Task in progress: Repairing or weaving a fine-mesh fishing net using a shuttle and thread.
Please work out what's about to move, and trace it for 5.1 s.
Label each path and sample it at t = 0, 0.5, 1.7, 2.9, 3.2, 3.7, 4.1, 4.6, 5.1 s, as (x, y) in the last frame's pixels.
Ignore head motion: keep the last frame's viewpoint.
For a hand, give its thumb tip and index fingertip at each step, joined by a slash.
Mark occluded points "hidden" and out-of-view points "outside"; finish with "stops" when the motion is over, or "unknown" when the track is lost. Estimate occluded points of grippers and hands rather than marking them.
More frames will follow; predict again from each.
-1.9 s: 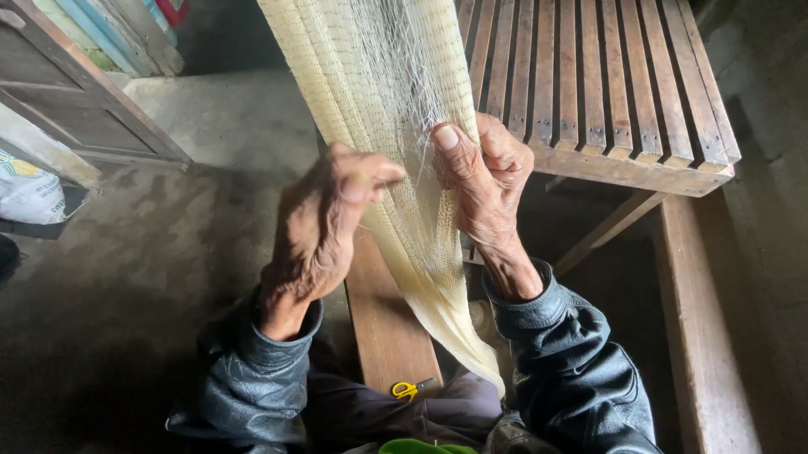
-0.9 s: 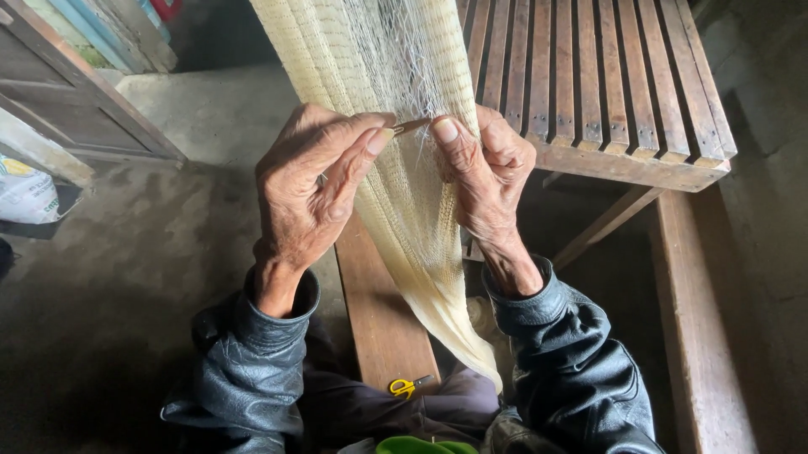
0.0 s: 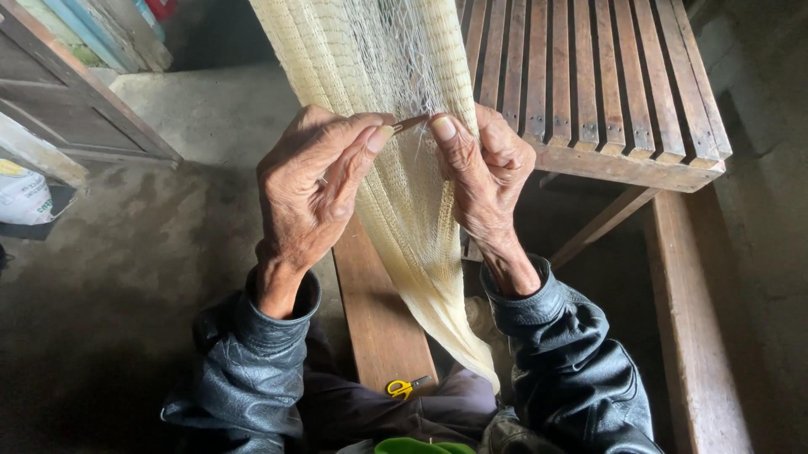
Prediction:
right hand: (440, 122)/(449, 159) (441, 123)/(446, 156) (443, 120)/(457, 167) (441, 127)/(439, 152) (441, 127)/(436, 135) (444, 123)/(439, 129) (443, 123)/(438, 127) (441, 125)/(443, 113) (434, 130)/(444, 110)

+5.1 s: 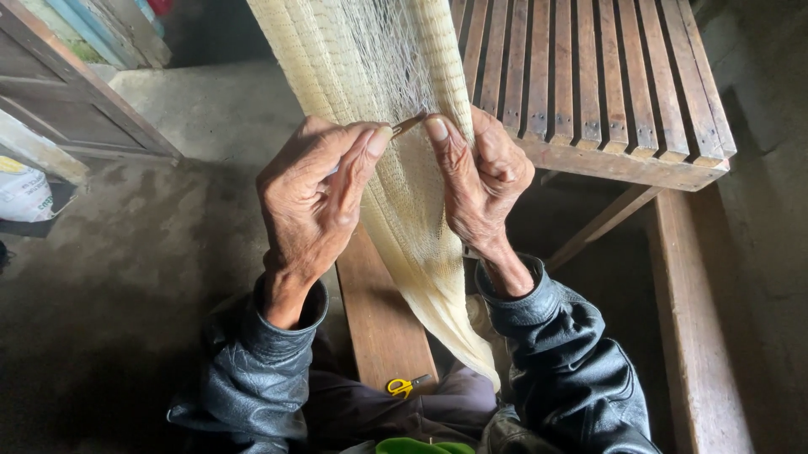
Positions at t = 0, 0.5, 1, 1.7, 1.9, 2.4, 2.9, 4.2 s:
cream fine-mesh fishing net: (400, 150) (401, 149) (403, 149) (394, 151) (404, 165) (399, 173) (405, 203) (424, 252)
netting shuttle with white thread: (385, 135) (387, 134) (388, 133) (387, 131) (416, 129) (412, 129) (415, 121) (476, 182)
left hand: (380, 140)/(380, 129) (381, 139)/(385, 129) (383, 138)/(386, 125) (373, 133)/(382, 114) (402, 143)/(396, 151) (385, 166)/(413, 148) (427, 122)/(438, 89) (470, 151)/(480, 158)
right hand: (434, 129)/(444, 108) (438, 123)/(444, 157) (442, 128)/(443, 138) (416, 140)/(413, 146) (430, 138)/(428, 131) (415, 143)/(425, 177) (432, 138)/(429, 127) (527, 93)/(464, 94)

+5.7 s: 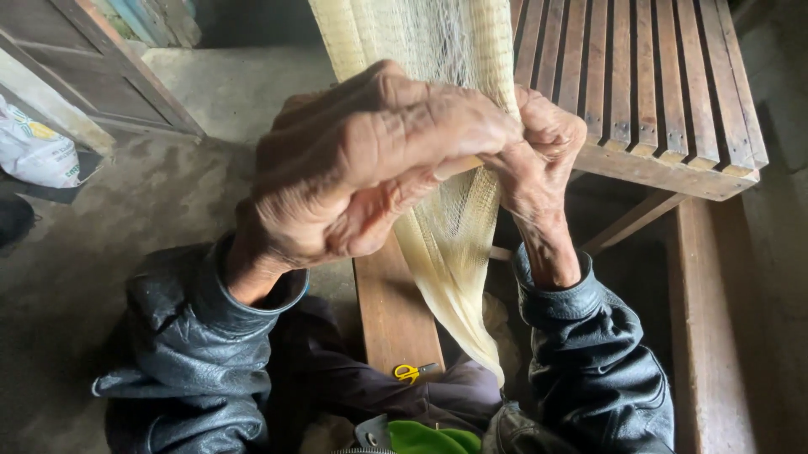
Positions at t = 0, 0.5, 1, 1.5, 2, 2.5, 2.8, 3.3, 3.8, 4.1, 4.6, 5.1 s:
cream fine-mesh fishing net: (444, 195) (439, 137) (438, 137) (446, 145) (447, 144) (448, 145) (453, 145) (447, 143) (447, 145) (449, 143) (443, 146) (442, 147)
netting shuttle with white thread: (461, 164) (338, 160) (344, 113) (370, 126) (370, 155) (387, 144) (396, 144) (368, 141) (388, 148) (395, 154) (394, 167) (399, 171)
left hand: (447, 175)/(466, 130) (324, 202)/(326, 152) (315, 173)/(346, 135) (431, 112)/(427, 126) (430, 150)/(440, 146) (433, 145)/(442, 135) (428, 141)/(441, 134) (410, 141)/(414, 133) (421, 139)/(437, 138) (427, 152)/(444, 149) (433, 170)/(445, 166) (438, 174)/(447, 167)
right hand: (534, 183)/(494, 102) (476, 105)/(484, 145) (476, 107)/(503, 159) (479, 108)/(505, 158) (479, 112)/(481, 142) (477, 115)/(478, 139) (483, 111)/(483, 137) (487, 112)/(493, 148) (483, 114)/(492, 151) (486, 114)/(509, 162) (487, 115)/(495, 151) (483, 117)/(485, 142)

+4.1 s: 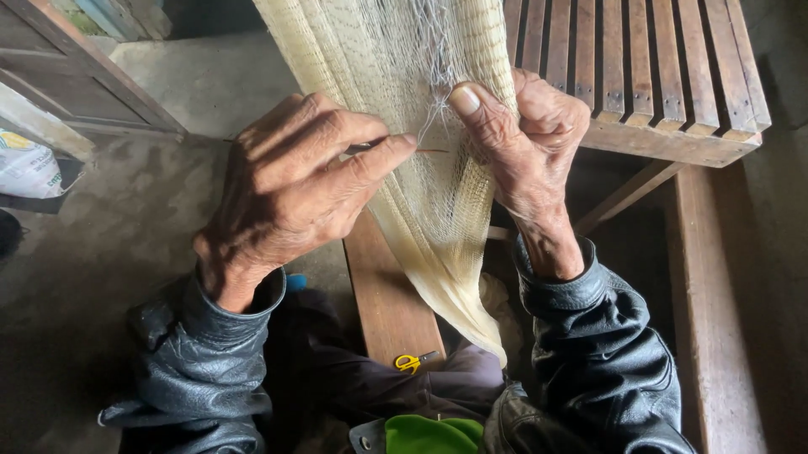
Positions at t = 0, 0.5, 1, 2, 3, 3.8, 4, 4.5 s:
cream fine-mesh fishing net: (419, 130) (414, 133) (413, 134) (417, 131) (398, 132) (406, 129) stops
netting shuttle with white thread: (357, 148) (358, 163) (364, 166) (379, 165) (393, 219) (315, 231) (282, 240) (139, 281)
left hand: (394, 143)/(412, 138) (403, 162)/(414, 157) (409, 165)/(416, 158) (420, 164)/(428, 160) (434, 234)/(442, 207) (301, 222)/(312, 225) (256, 249)/(249, 268) (92, 302)/(137, 273)
right hand: (458, 94)/(487, 145) (459, 95)/(471, 134) (455, 97)/(460, 125) (461, 94)/(483, 141) (439, 103)/(459, 143) (445, 99)/(444, 118) stops

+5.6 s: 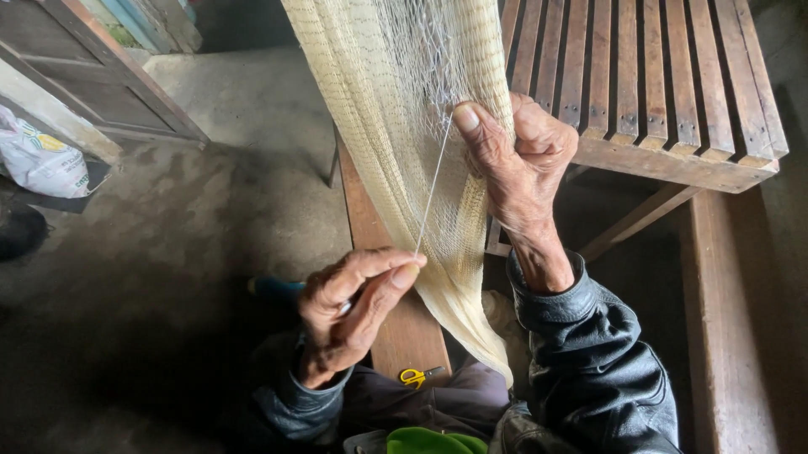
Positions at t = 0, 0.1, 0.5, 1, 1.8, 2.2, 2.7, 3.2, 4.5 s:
cream fine-mesh fishing net: (425, 139) (425, 142) (408, 149) (426, 165) (440, 204) (404, 210) (411, 186) (405, 153) (414, 145)
netting shuttle with white thread: (343, 306) (366, 303) (386, 291) (390, 293) (332, 249) (264, 297) (280, 283) (297, 260) (271, 188)
left hand: (400, 285)/(405, 257) (402, 303)/(411, 263) (436, 278)/(435, 251) (412, 310)/(435, 255) (363, 205)/(360, 219) (287, 255)/(278, 249) (315, 240)/(313, 238) (320, 214)/(334, 214) (291, 153)/(289, 130)
right hand: (462, 114)/(468, 148) (459, 116)/(474, 157) (435, 117)/(460, 168) (464, 119)/(471, 140) (553, 147)/(520, 126) (573, 113)/(571, 94) (580, 117)/(574, 99) (468, 124)/(512, 95) (505, 100)/(542, 84)

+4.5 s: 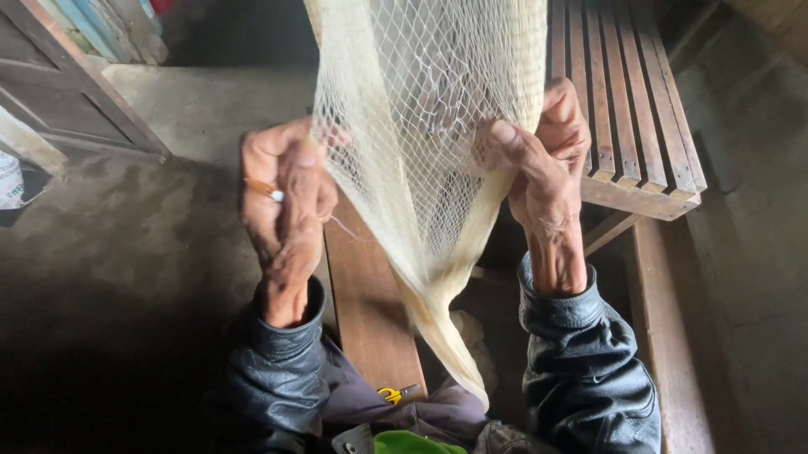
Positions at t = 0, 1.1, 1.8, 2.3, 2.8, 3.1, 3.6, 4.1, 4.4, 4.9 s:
cream fine-mesh fishing net: (419, 164) (402, 173) (407, 176) (412, 170) (410, 168) (412, 167) (420, 168) (415, 168) (418, 169) (428, 180)
netting shuttle with white thread: (283, 198) (249, 205) (268, 199) (278, 189) (279, 189) (281, 180) (295, 187) (351, 171) (327, 130) (416, 89)
left hand: (306, 165)/(301, 145) (276, 147)/(281, 148) (313, 151)/(310, 152) (328, 142)/(322, 144) (318, 138)/(315, 141) (315, 136)/(314, 136) (307, 180)/(334, 150) (376, 173)/(383, 141) (375, 129)/(400, 125) (429, 81)/(418, 114)
right hand: (500, 129)/(530, 119) (479, 140)/(483, 118) (479, 132)/(485, 92) (487, 142)/(494, 98) (478, 150)/(486, 106) (467, 151)/(474, 123) (456, 152)/(465, 133) (454, 154)/(459, 138) (455, 149)/(461, 137) (454, 153)/(458, 129)

